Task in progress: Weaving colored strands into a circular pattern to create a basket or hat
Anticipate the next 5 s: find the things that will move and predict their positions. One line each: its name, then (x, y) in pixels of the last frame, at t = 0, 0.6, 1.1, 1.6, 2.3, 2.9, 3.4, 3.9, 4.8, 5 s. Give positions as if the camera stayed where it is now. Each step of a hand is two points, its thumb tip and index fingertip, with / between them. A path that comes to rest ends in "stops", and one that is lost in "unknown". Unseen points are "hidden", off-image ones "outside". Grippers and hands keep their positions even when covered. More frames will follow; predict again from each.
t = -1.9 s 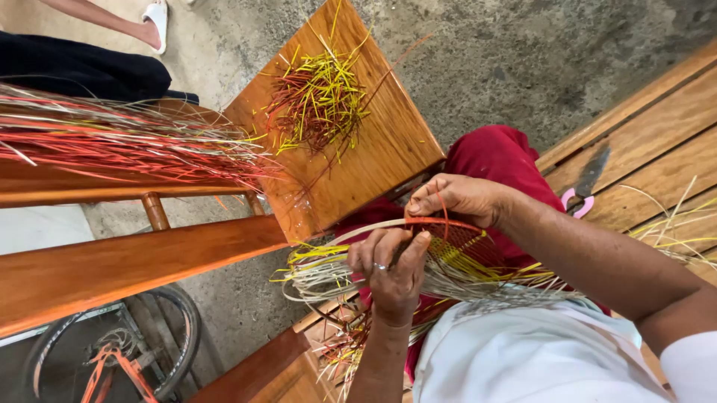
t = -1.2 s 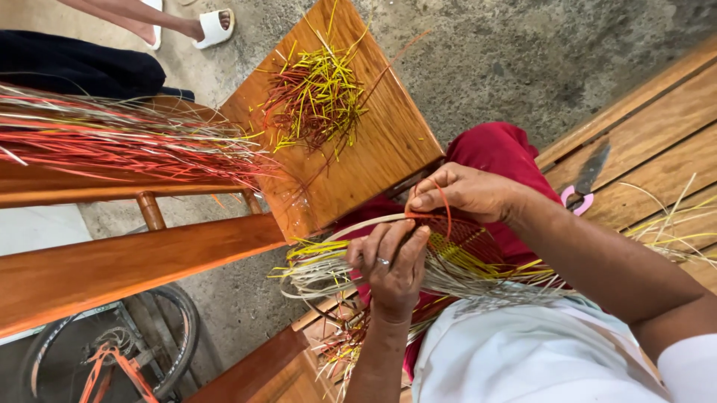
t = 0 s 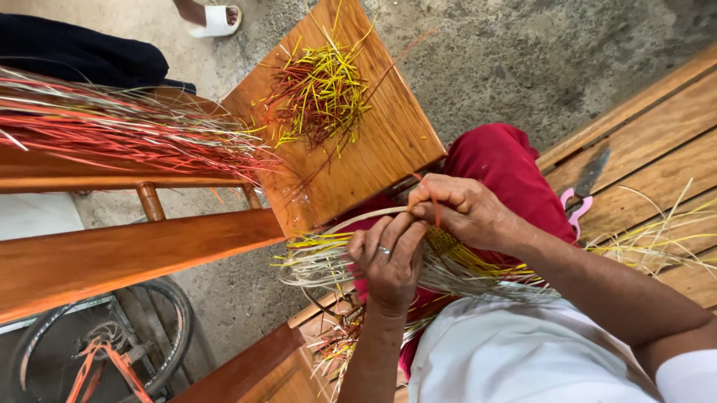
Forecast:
woven piece of white, yellow and red strands: (445, 262) (448, 257) (448, 256) (448, 258) (441, 255) (439, 227) (438, 222) (440, 224) (441, 224) (440, 232)
red binding strand: (434, 201) (419, 190) (474, 193) (520, 153) (435, 130) hidden hidden hidden hidden hidden
left hand: (421, 229)/(428, 224) (426, 208)/(418, 208) (429, 204)/(425, 190) (444, 205)/(440, 195) (431, 172)/(426, 171) (387, 233)/(383, 224) (398, 222)/(397, 219) (400, 223)/(404, 221) (406, 228)/(404, 227) (405, 231)/(397, 238)
right hand: (415, 210)/(409, 212) (452, 191)/(444, 201) (545, 169)/(528, 170) (654, 70)/(639, 83) (439, 195)/(431, 180) (480, 179)/(471, 172) (458, 166)/(452, 162) (462, 169)/(457, 171) (393, 224)/(369, 149) (370, 237)/(331, 171)

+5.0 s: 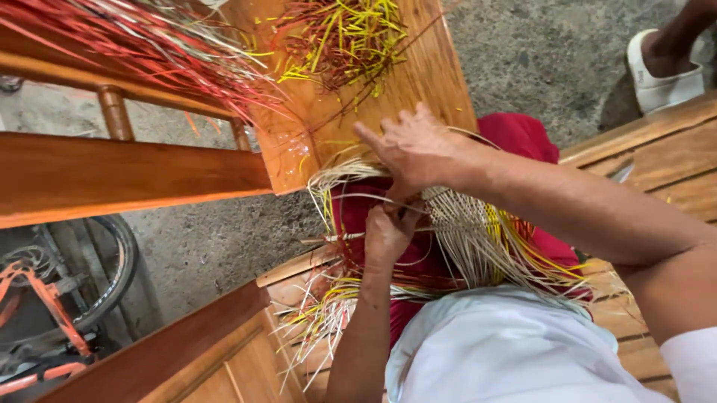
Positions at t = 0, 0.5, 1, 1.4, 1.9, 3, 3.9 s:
left hand: (418, 209)/(404, 214) (421, 201)/(415, 201) (417, 205)/(409, 203) (412, 211)/(411, 207) (415, 216)/(416, 216) stops
right hand: (387, 209)/(355, 123) (370, 190)/(338, 146) (336, 165)/(345, 119) (494, 151)/(483, 146) (499, 165)/(477, 150) (494, 170)/(486, 164) (500, 150)/(494, 138)

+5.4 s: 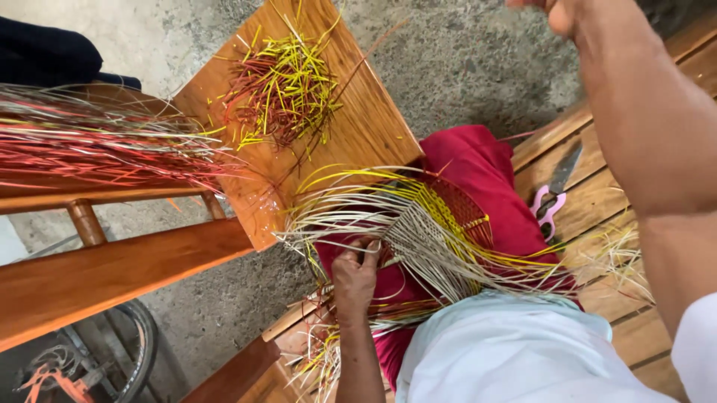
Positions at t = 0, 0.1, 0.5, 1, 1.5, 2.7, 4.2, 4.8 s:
woven piece of white, yellow and red strands: (419, 233) (417, 236) (419, 234) (419, 237) (428, 242) (438, 245) (430, 246) (428, 247)
red binding strand: hidden (443, 169) (437, 146) (429, 110) (428, 114) (432, 169) hidden hidden
left hand: (376, 244)/(376, 243) (378, 243)/(380, 240) (375, 246)/(378, 244) (379, 225)/(384, 222) (425, 179)/(425, 177) (435, 181)/(420, 187) (441, 176)/(432, 183) (419, 176)/(406, 176)

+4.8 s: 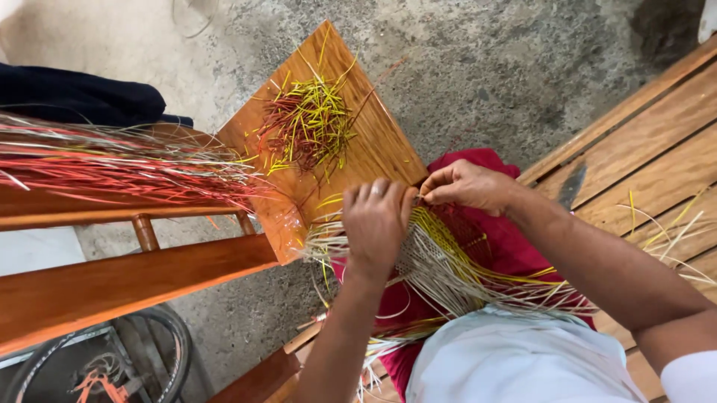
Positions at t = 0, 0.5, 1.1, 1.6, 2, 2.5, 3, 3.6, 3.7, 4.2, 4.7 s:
red binding strand: hidden (442, 130) (422, 130) (436, 131) (445, 132) (454, 133) (408, 120) hidden hidden hidden hidden
left hand: (415, 191)/(405, 191) (422, 210)/(415, 207) (392, 169)/(391, 129) (411, 193)/(408, 206) (415, 192)/(401, 198) (417, 208)/(410, 210) (415, 192)/(429, 166) (415, 176)/(403, 199) (416, 172)/(403, 202) (410, 185)/(397, 193) (420, 208)/(415, 208)
right hand: (430, 199)/(421, 198) (426, 202)/(418, 199) (416, 197)/(425, 208) (420, 192)/(415, 194) (426, 201)/(416, 198) (421, 208)/(412, 203) (415, 192)/(421, 201) (420, 199)/(418, 197) (417, 200)/(422, 201) (424, 194)/(418, 199) (429, 197)/(421, 194)

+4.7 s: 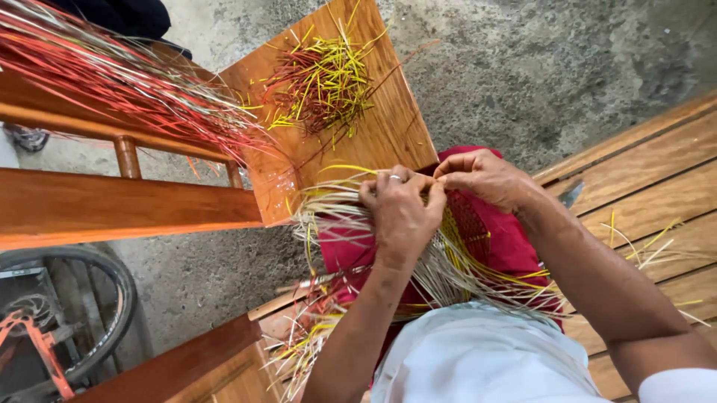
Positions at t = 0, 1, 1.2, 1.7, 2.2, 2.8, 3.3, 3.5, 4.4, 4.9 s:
woven piece of white, yellow and red strands: (439, 242) (441, 235) (439, 228) (421, 235) stops
left hand: (439, 188)/(433, 188) (441, 198)/(434, 196) (433, 220)/(428, 211) (380, 244)/(374, 245) (376, 244)/(373, 243) (378, 240)/(379, 239) (377, 244)/(379, 242) (380, 244)/(381, 242) stops
right hand: (442, 182)/(434, 178) (445, 193)/(438, 188) (441, 194)/(437, 191) (438, 194)/(424, 166) (429, 196)/(417, 166) (433, 193)/(421, 165) (438, 192)/(423, 157) (443, 195)/(423, 157) (433, 189)/(426, 157) (435, 182)/(428, 181)

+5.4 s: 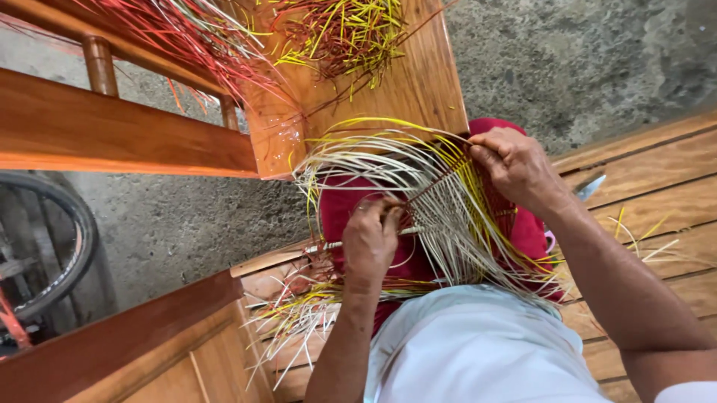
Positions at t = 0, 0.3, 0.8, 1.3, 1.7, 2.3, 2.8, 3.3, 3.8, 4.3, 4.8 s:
woven piece of white, yellow and red strands: (444, 208) (443, 207) (446, 204) (448, 201) (451, 202) (447, 200) (432, 197) (413, 200) (423, 196) stops
left hand: (396, 211)/(394, 207) (366, 194)/(376, 185) (390, 205)/(379, 179) (395, 226)/(387, 222) (336, 255)/(336, 258) (307, 278)/(308, 274) (307, 274)/(307, 271) (295, 290)/(294, 287) (287, 293)/(286, 292) (301, 279)/(291, 278) (356, 260)/(341, 248)
right hand: (471, 150)/(467, 144) (475, 151)/(469, 145) (482, 151)/(474, 145) (478, 151)/(470, 145) (482, 152)/(474, 148) (477, 150)/(471, 144) (466, 149)/(461, 135) (334, 249)/(310, 237) (356, 236)/(350, 236) (342, 235)/(347, 235) (340, 230)/(341, 232)

